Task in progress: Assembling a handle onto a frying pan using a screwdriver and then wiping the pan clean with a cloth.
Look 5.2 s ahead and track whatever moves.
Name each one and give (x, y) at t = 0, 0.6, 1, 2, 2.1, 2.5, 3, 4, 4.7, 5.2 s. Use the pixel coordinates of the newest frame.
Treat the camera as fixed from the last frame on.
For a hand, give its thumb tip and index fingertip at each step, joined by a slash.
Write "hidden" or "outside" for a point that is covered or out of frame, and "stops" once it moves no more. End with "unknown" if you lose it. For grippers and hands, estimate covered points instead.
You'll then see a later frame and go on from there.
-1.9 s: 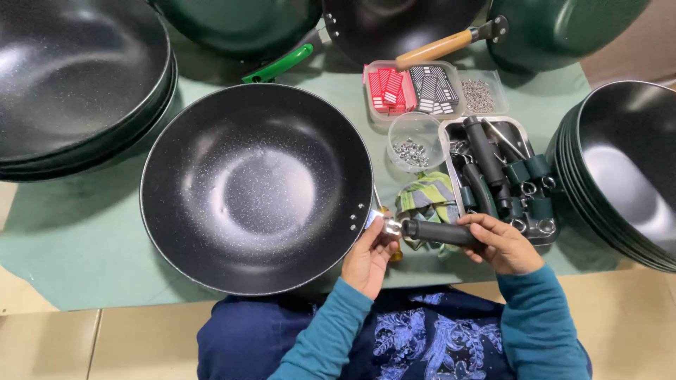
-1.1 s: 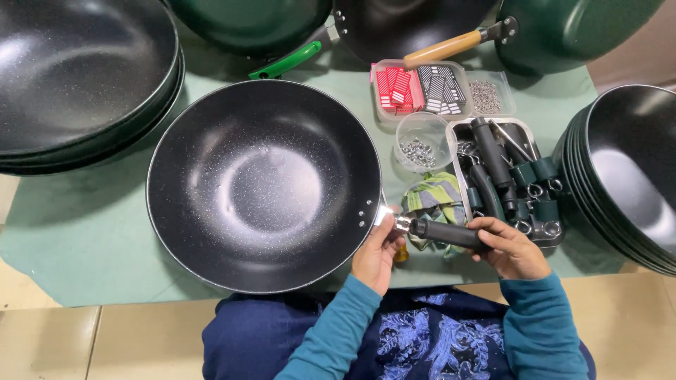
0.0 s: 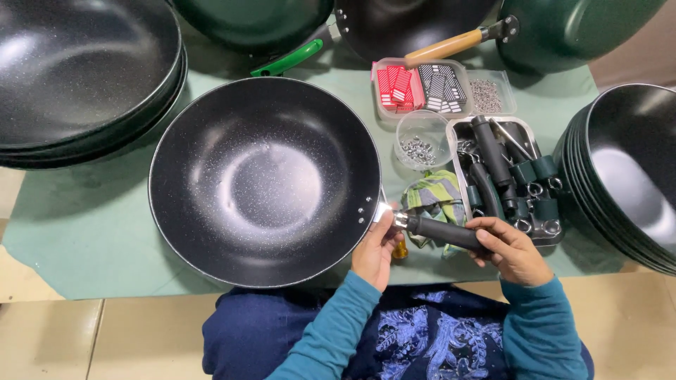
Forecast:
black speckled frying pan: (265, 183) (263, 182) (261, 182) (257, 184) (255, 184) (248, 184) (237, 181) (233, 167) stops
black cylindrical handle grip: (448, 233) (453, 236) (453, 231) (449, 222) (449, 212) (448, 194) (440, 191) (431, 186) stops
left hand: (388, 210)/(394, 212) (383, 208)/(388, 204) (383, 213)/(386, 202) (381, 204)/(386, 194) (381, 197)/(385, 186) (382, 184)/(385, 174) (385, 190)/(395, 185) (503, 204)/(515, 191) (516, 170)/(528, 146) (519, 163)/(540, 152)
right hand: (481, 233)/(469, 225) (475, 244)/(471, 229) (461, 246)/(468, 224) (452, 224)/(469, 197) (454, 214)/(475, 192) (460, 198)/(472, 181) (450, 198)/(464, 176) (544, 194)/(548, 181) (540, 197)/(552, 175) (531, 191)/(534, 182)

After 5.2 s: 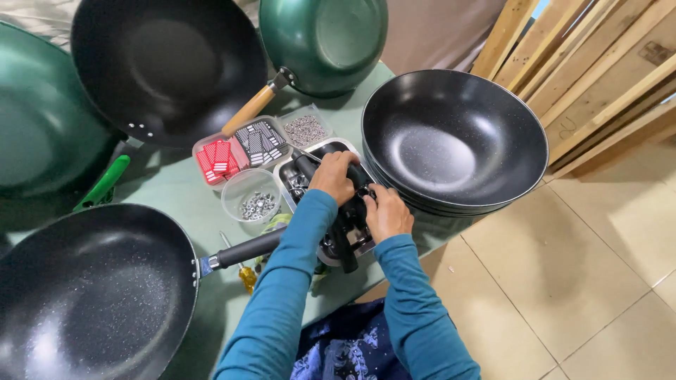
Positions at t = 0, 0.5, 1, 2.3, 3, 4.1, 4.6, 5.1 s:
black speckled frying pan: (82, 306) (82, 306) (82, 306) (82, 306) (96, 310) (107, 308) stops
black cylindrical handle grip: (251, 249) (251, 249) (251, 249) (257, 254) (257, 261) (263, 259) stops
dark green end cap with ring bolt: (358, 177) (350, 205) (374, 203) (350, 237) (314, 250) (303, 251) stops
left hand: (346, 180)/(356, 165) (337, 211)/(346, 187) (278, 244)/(281, 244) (252, 250)/(263, 242) (255, 255)/(265, 244) (224, 264)/(240, 254) stops
right hand: (367, 197)/(370, 188) (359, 199)/(352, 191) (394, 197)/(381, 189) (367, 229)/(355, 223) (330, 239)/(320, 233) (325, 241)/(314, 231) (320, 251)/(315, 233) (322, 255)/(317, 227)

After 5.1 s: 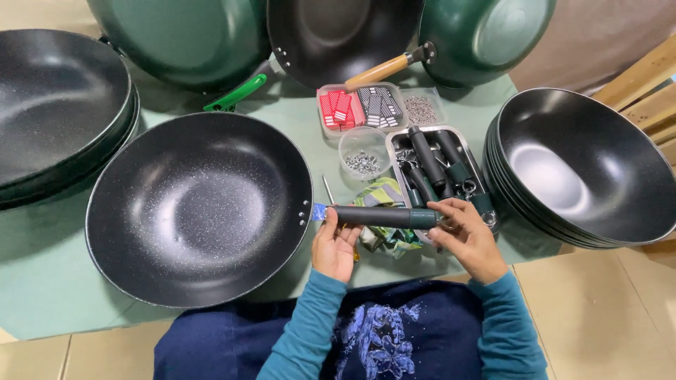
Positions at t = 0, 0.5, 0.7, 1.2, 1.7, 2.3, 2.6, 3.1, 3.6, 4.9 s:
right hand: (432, 233)/(434, 206) (443, 223)/(432, 202) (447, 219)/(437, 209) (441, 214)/(435, 204) (444, 225)/(436, 203) (442, 216)/(441, 210) (445, 225)/(441, 211) (444, 214)/(441, 211) (444, 218)/(439, 213) (447, 219)/(441, 212)

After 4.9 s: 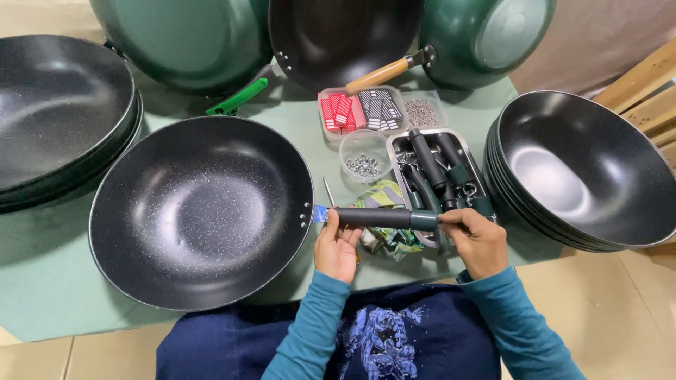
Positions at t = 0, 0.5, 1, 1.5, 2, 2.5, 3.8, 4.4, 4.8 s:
right hand: (448, 223)/(441, 215) (447, 225)/(441, 215) (446, 220)/(445, 211) (443, 225)/(452, 209) (454, 218)/(449, 221) (446, 230)/(455, 209) (451, 219)/(457, 210) (451, 222)/(457, 210) (447, 228)/(451, 215)

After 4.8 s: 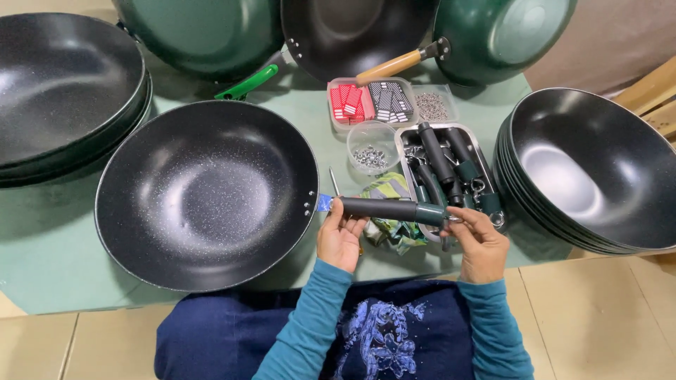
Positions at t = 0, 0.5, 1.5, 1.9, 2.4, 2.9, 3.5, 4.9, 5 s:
right hand: (449, 221)/(454, 208) (452, 217)/(460, 206) (454, 221)/(466, 203) (449, 218)/(450, 215) (442, 220)/(451, 205) (452, 215)/(459, 202) (465, 205)/(456, 208) (451, 216)/(460, 201) (449, 216)/(462, 197)

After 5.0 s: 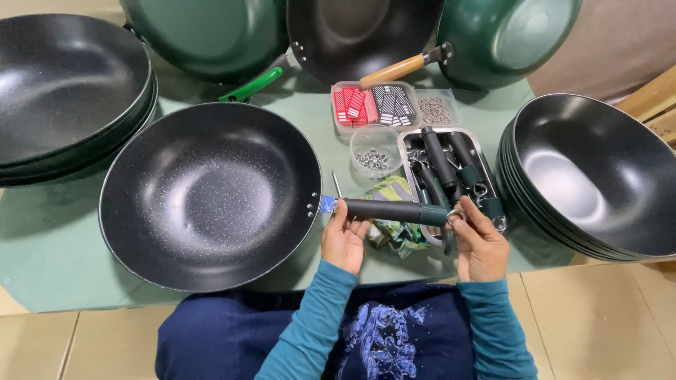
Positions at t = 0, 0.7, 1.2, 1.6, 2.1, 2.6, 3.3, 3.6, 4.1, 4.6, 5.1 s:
left hand: (340, 201)/(347, 201) (346, 204)/(351, 203) (402, 216)/(405, 214) (427, 213)/(422, 210) stops
right hand: (454, 221)/(466, 202) (443, 217)/(453, 200) (446, 217)/(459, 194) (446, 217)/(458, 195) (456, 223)/(456, 213) (455, 225)/(463, 208) (456, 225)/(460, 215) (461, 223)/(462, 211) (460, 225)/(461, 215) (458, 223)/(465, 209) (458, 221)/(460, 219)

